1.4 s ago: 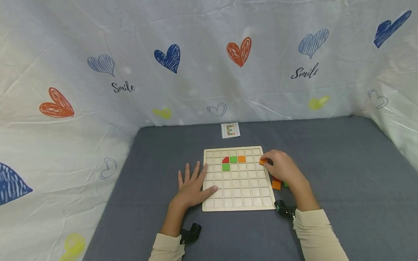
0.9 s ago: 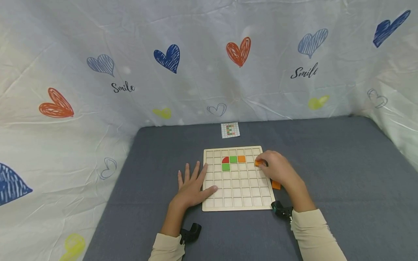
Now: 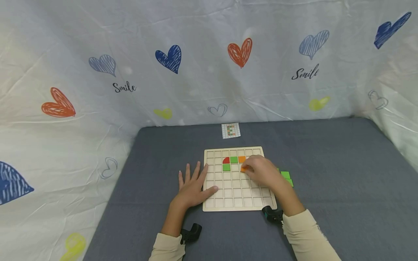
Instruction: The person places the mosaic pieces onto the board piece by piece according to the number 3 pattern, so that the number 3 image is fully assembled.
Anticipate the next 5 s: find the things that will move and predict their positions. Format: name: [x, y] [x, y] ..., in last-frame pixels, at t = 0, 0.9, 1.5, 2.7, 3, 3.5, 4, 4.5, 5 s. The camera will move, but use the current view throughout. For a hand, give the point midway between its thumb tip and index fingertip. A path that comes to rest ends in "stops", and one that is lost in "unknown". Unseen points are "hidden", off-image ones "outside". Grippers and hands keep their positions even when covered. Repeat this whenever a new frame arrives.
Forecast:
orange square tile: [244, 170] [230, 175] stops
right hand: [242, 170] [229, 176] [226, 177] [226, 181] [229, 184] [248, 179] [270, 171] [276, 172] [275, 172]

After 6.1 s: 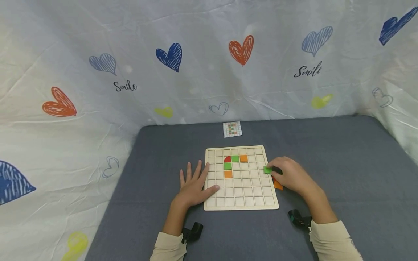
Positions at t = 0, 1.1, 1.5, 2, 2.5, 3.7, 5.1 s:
green square tile: [267, 170] [247, 174] [242, 174] [239, 175] stops
right hand: [268, 172] [248, 174] [242, 175] [239, 176] [237, 176] [240, 175] [288, 180]

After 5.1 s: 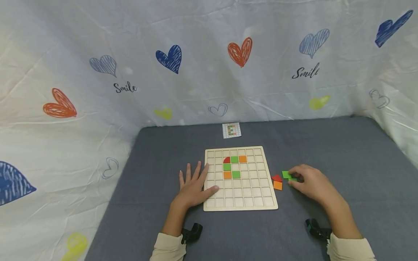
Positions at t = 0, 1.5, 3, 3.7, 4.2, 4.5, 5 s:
green square tile: [291, 181] [274, 180] [233, 182] [229, 184] stops
right hand: [287, 180] [271, 182] [231, 183] [227, 185] [226, 185] [227, 191] [262, 177]

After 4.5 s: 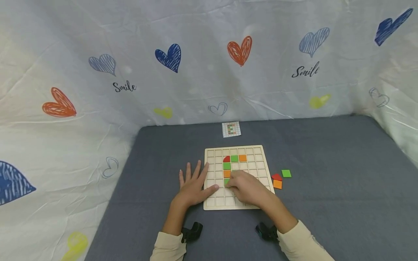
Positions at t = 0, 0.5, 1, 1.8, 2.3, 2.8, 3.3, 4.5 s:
red quarter-circle tile: [276, 177] [276, 177] [277, 177] [266, 177] [253, 184] [242, 188] [234, 191] [229, 190]
right hand: [227, 190] [262, 176] [277, 178] [265, 179] [252, 186] [240, 191] [232, 194] [232, 195]

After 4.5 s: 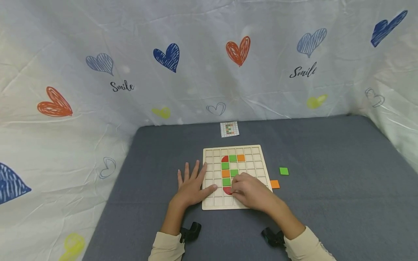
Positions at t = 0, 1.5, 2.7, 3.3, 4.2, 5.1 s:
green square tile: [283, 171] [282, 172] [261, 176] [250, 182] [238, 190] [237, 191]
right hand: [231, 195] [279, 173] [259, 178] [248, 184] [236, 192] [240, 190]

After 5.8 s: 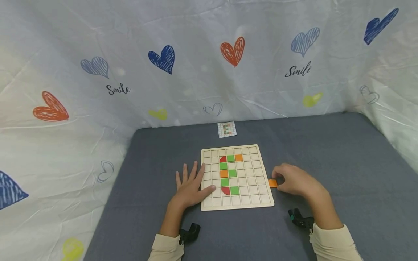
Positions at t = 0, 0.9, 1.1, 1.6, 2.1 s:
orange square tile: [273, 183] [272, 183] [273, 183] [267, 179] [254, 186]
right hand: [275, 186] [271, 186] [271, 185] [267, 181] [253, 187]

